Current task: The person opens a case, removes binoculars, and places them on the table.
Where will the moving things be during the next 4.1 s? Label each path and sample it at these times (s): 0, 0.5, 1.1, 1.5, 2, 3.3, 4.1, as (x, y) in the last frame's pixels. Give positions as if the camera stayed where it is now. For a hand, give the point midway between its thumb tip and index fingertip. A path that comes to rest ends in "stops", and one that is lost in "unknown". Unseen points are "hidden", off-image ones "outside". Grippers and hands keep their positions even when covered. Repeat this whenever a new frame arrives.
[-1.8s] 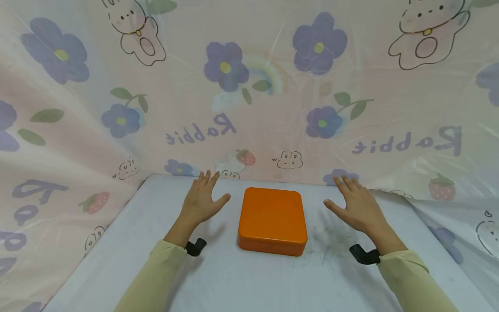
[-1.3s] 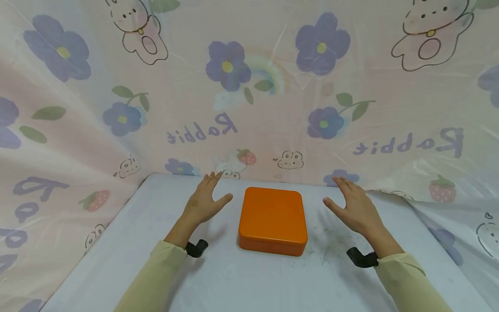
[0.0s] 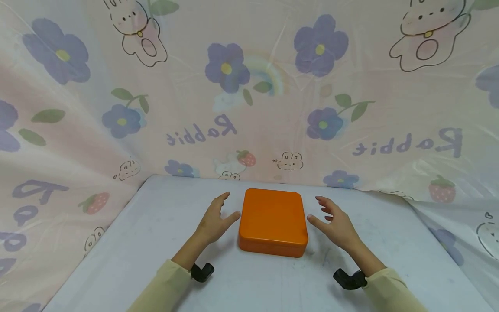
left hand: (236, 203) (247, 216) (253, 222) stops
right hand: (315, 207) (303, 220) (296, 225) (294, 229) stops

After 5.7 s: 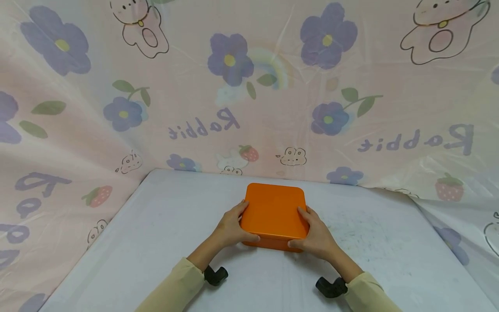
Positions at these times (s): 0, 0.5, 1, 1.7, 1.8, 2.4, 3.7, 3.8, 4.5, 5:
orange square lid: (274, 211) (274, 211) (275, 210) (275, 207) (275, 207) (275, 206) (253, 194) (250, 194) (228, 199) (214, 202)
left hand: (257, 220) (257, 220) (256, 219) (257, 216) (257, 215) (257, 214) (233, 207) (229, 208) (207, 215) (192, 218)
right hand: (296, 225) (295, 225) (296, 225) (296, 221) (296, 221) (295, 221) (276, 207) (273, 207) (254, 209) (240, 213)

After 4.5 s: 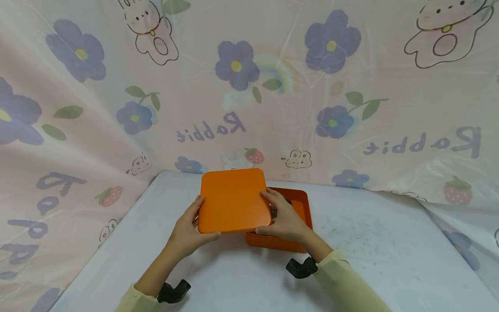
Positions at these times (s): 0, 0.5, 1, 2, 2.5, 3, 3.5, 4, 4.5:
orange square lid: (234, 200) (221, 203) (208, 207) (191, 219) (188, 224) (190, 225) (191, 227) stops
left hand: (214, 215) (199, 219) (184, 222) (169, 236) (167, 239) (169, 241) (169, 243) (170, 245) (184, 228)
right hand: (259, 211) (246, 214) (234, 216) (216, 228) (213, 232) stops

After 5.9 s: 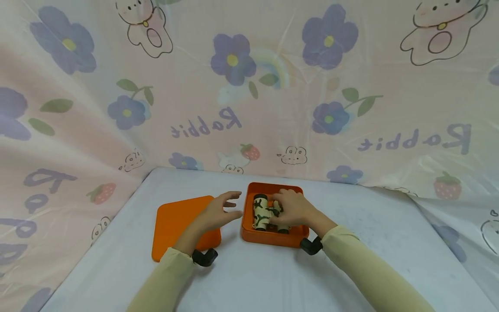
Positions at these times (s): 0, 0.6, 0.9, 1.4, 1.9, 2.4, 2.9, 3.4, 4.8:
camouflage binoculars: (271, 213) (271, 213) (271, 214) (272, 214) (271, 213) (270, 212) (269, 207) (277, 199) (319, 188)
right hand: (271, 211) (274, 215) (273, 218) (273, 219) (272, 219) (271, 216) (271, 210) (278, 201) (321, 190)

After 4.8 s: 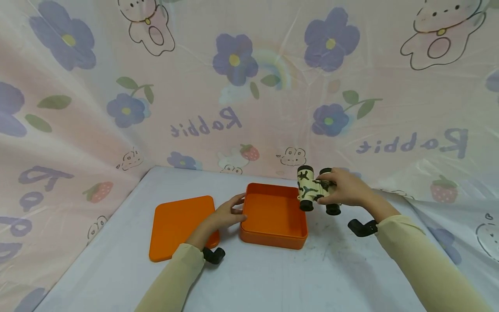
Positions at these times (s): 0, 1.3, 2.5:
camouflage binoculars: (318, 189) (335, 204) (328, 216)
right hand: (320, 192) (337, 204) (331, 218)

